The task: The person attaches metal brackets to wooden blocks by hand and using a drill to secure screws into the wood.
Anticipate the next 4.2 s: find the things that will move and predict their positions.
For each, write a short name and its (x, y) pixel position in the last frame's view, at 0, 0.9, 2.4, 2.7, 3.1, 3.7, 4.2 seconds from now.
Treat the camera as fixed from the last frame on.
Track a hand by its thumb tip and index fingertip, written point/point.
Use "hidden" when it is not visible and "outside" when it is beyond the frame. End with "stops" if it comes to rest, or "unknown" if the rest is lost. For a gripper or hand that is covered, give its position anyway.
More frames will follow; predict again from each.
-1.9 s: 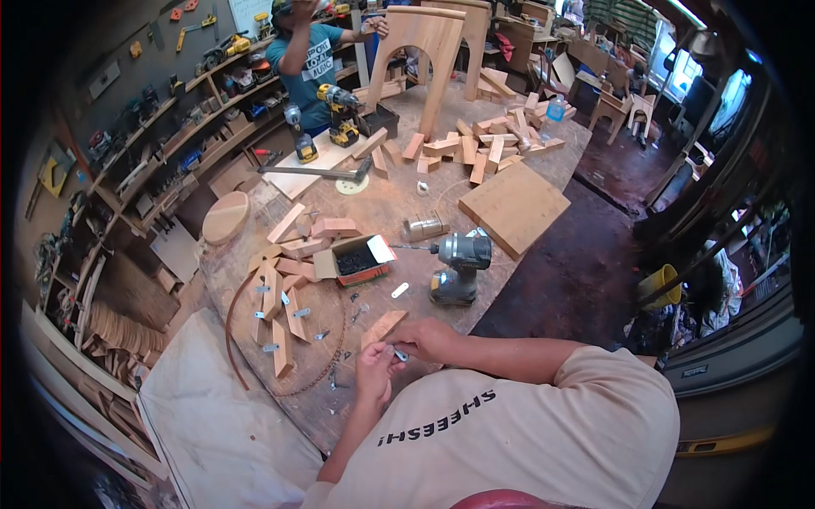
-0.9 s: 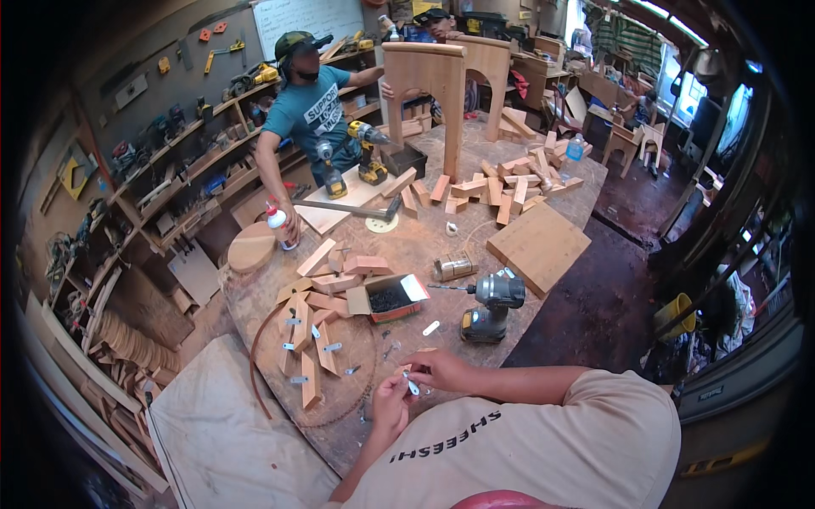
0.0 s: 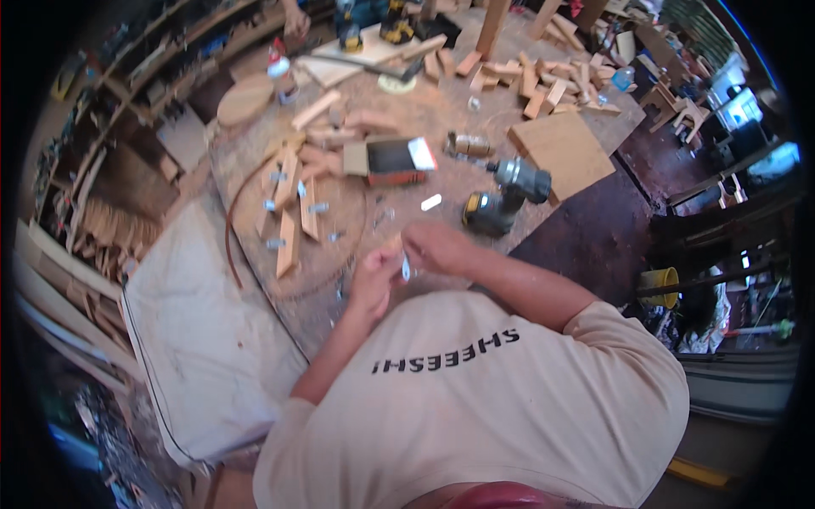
flat metal bracket: (405, 267) (401, 261) (350, 266) (383, 269) (399, 264) (407, 253) (408, 259)
small dark blade: hidden (407, 250) hidden hidden (439, 194) (377, 202) (377, 202)
left hand: (396, 251)/(397, 252) (390, 251)/(394, 240) (340, 251)/(341, 245) (378, 265)/(381, 256) (400, 270)/(398, 263) (398, 265)/(396, 265) (395, 272)/(394, 273)
right hand: (410, 248)/(413, 240) (404, 253)/(402, 243) (432, 236)/(433, 237) (437, 197)/(439, 183) (438, 191)/(438, 184) (423, 260)/(415, 243) (423, 265)/(416, 246)

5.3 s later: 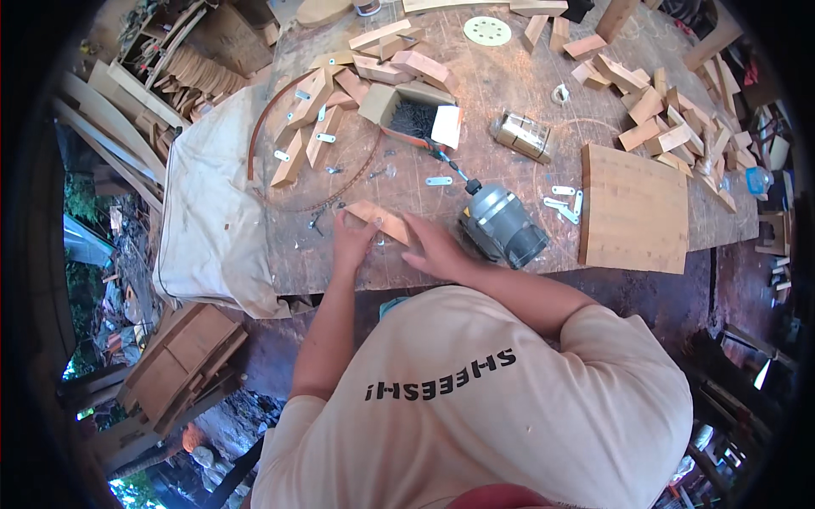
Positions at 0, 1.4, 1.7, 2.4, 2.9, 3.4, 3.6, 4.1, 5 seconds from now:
grey cordless impact drill: (500, 225) (501, 245) (505, 246) (463, 275) (466, 296) (478, 302) (466, 293) (409, 230) (361, 220)
black screw: hidden hidden hidden (391, 228) (397, 240) (404, 230) (410, 228) (381, 220) (365, 223)
left hand: (377, 218)/(351, 211) (415, 124)/(413, 122) (411, 131)/(409, 127) (372, 232)/(379, 227) (379, 235)/(389, 233) (395, 229)/(406, 226) (401, 229)/(413, 223) (402, 228)/(409, 211) (403, 239)/(410, 211)
right hand: (407, 251)/(406, 216) (483, 247)/(481, 231) (480, 241)/(476, 224) (474, 276)/(463, 256) (485, 299)/(471, 269) (492, 301)/(483, 274) (486, 299)/(477, 274) (458, 259)/(448, 236) (411, 248)/(401, 225)

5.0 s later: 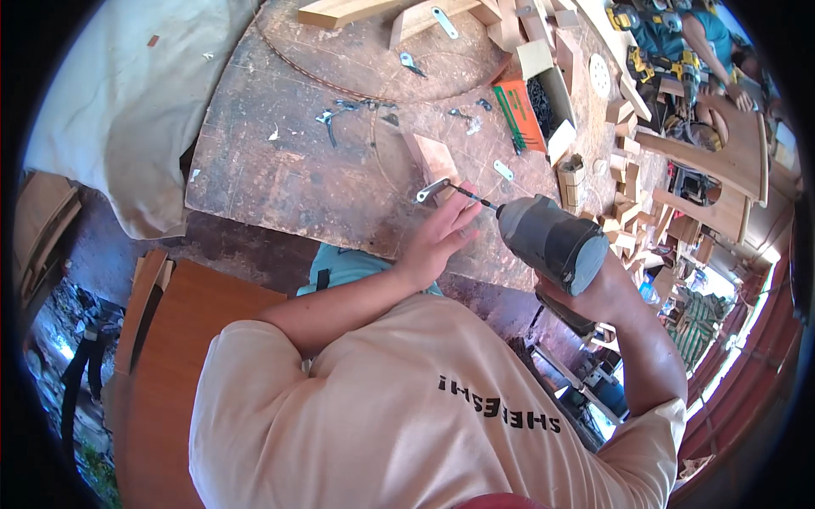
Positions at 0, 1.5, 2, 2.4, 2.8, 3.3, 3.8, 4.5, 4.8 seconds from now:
grey cordless impact drill: (553, 244) (541, 233) (546, 236) (546, 234) (529, 233) (525, 233) (524, 230) (523, 219) (521, 217)
black screw: (453, 187) (453, 186) (451, 185) (452, 184) (446, 184) (443, 182) (441, 180) stops
left hand: (469, 224)/(464, 182) (428, 190)/(415, 197) (430, 189)/(420, 200) (431, 189)/(421, 201) (422, 180)/(411, 191) (421, 175)/(415, 188) stops
right hand: (545, 282)/(544, 251) (552, 264)/(550, 238) (552, 265)/(546, 240) (549, 264)/(546, 238) (544, 258)/(537, 225) (545, 250)/(539, 225) (543, 250)/(537, 216) (540, 241)/(531, 209) (535, 241)/(527, 209)

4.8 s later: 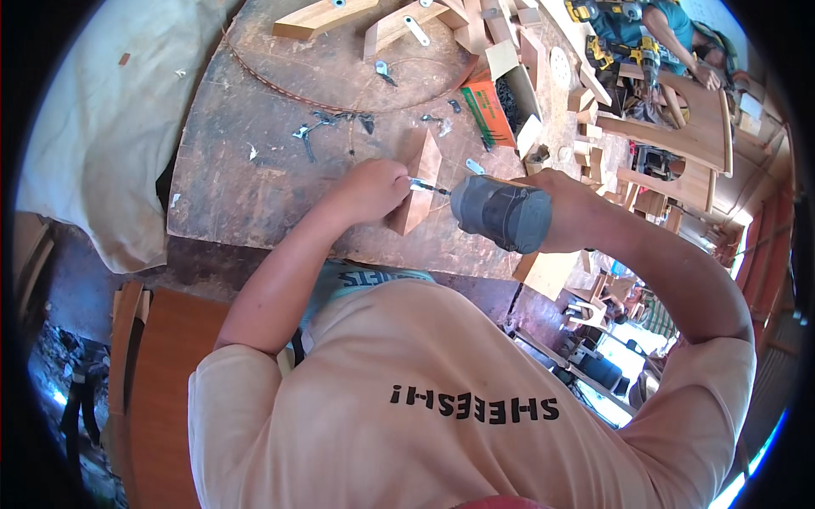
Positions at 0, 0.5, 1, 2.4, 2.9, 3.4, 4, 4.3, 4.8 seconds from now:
angle-cut wooden block: (415, 181) (416, 180) (390, 164) hidden hidden hidden hidden hidden hidden
flat metal bracket: (414, 182) (416, 181) (383, 167) hidden hidden hidden hidden hidden hidden
grey cordless impact drill: (500, 213) (504, 208) (525, 258) (533, 242) (533, 242) (534, 248) (549, 265) (545, 263) (541, 260)
angle-cut wooden block: hidden hidden hidden (598, 157) (591, 316) (430, 242) (454, 207) stops
left hand: (403, 176)/(395, 190) (404, 175)/(396, 190) (371, 162)/(374, 174) (437, 261)/(431, 256) (566, 333)/(575, 303) (400, 249)/(403, 218) (432, 209)/(444, 187) (470, 171)/(473, 161) (481, 163)/(479, 163)
right hand: (516, 234)/(505, 205) (512, 230)/(502, 202) (521, 270)/(523, 242) (597, 163)/(600, 158) (560, 326)/(575, 295) (500, 271)/(514, 237) (522, 248)/(525, 245) (517, 247)/(524, 241) (513, 246)/(522, 240)

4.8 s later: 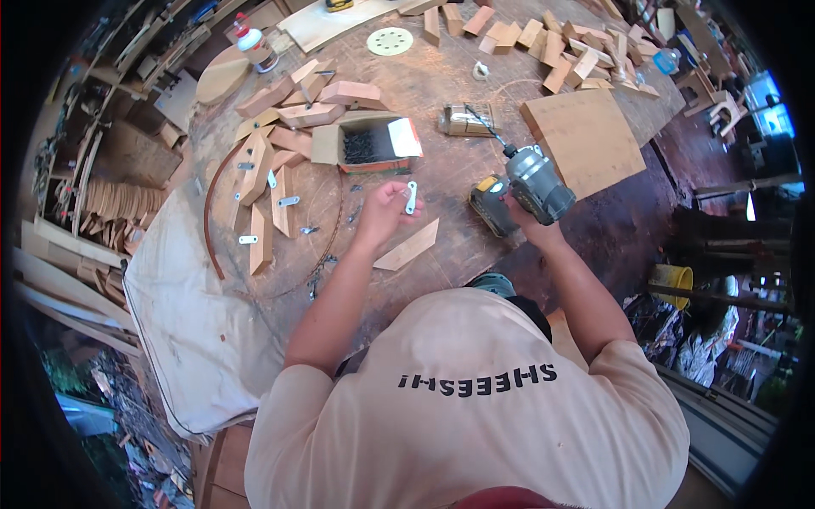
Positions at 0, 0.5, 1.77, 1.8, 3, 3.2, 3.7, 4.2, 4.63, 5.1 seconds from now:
flat metal bracket: (411, 197) (416, 220) (411, 268) (412, 268) (413, 267) (413, 267) (414, 269) (416, 266) (413, 267) (416, 273)
left hand: (408, 192)/(412, 190) (412, 220)/(414, 206) (410, 264)/(418, 251) (412, 265)/(420, 251) (411, 261)/(416, 246) (411, 263)/(417, 247) (412, 264)/(418, 248) (412, 263)/(419, 249) (410, 265)/(418, 246) (410, 275)/(423, 257)
right hand: (508, 200)/(510, 187) (506, 208)/(519, 186) (417, 259)/(421, 255) stops

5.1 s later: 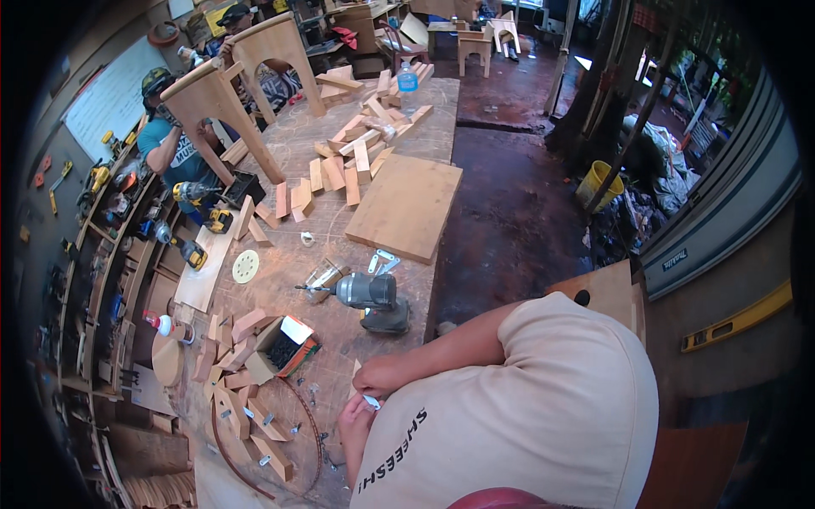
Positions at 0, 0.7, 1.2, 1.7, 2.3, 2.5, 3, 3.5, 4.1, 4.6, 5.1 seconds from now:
flat metal bracket: (372, 402) (378, 397) (382, 398) (385, 399) (383, 402) (375, 405) (354, 396) (327, 398) (320, 421) (348, 410) hidden
small dark blade: hidden hidden hidden hidden hidden hidden (362, 403) (367, 408) (293, 387) (293, 387) hidden
left hand: (370, 406)/(370, 389) (378, 397)/(382, 381) (382, 397)/(381, 381) (370, 392)/(373, 386) (367, 394)/(369, 393) (357, 394)/(359, 393) (340, 391)/(340, 392) (315, 399)/(315, 398) (314, 419)/(315, 417) (354, 404)/(347, 402) (366, 408)/(351, 404)
right hand: (368, 393)/(369, 387) (376, 385)/(377, 378) (381, 390)/(381, 382) (384, 392)/(383, 385) (385, 396)/(383, 390) (385, 400)/(380, 395) (384, 396)/(381, 393) (378, 396)/(375, 393) (320, 381)/(321, 375) (289, 360)/(287, 357) (295, 357)/(294, 353)

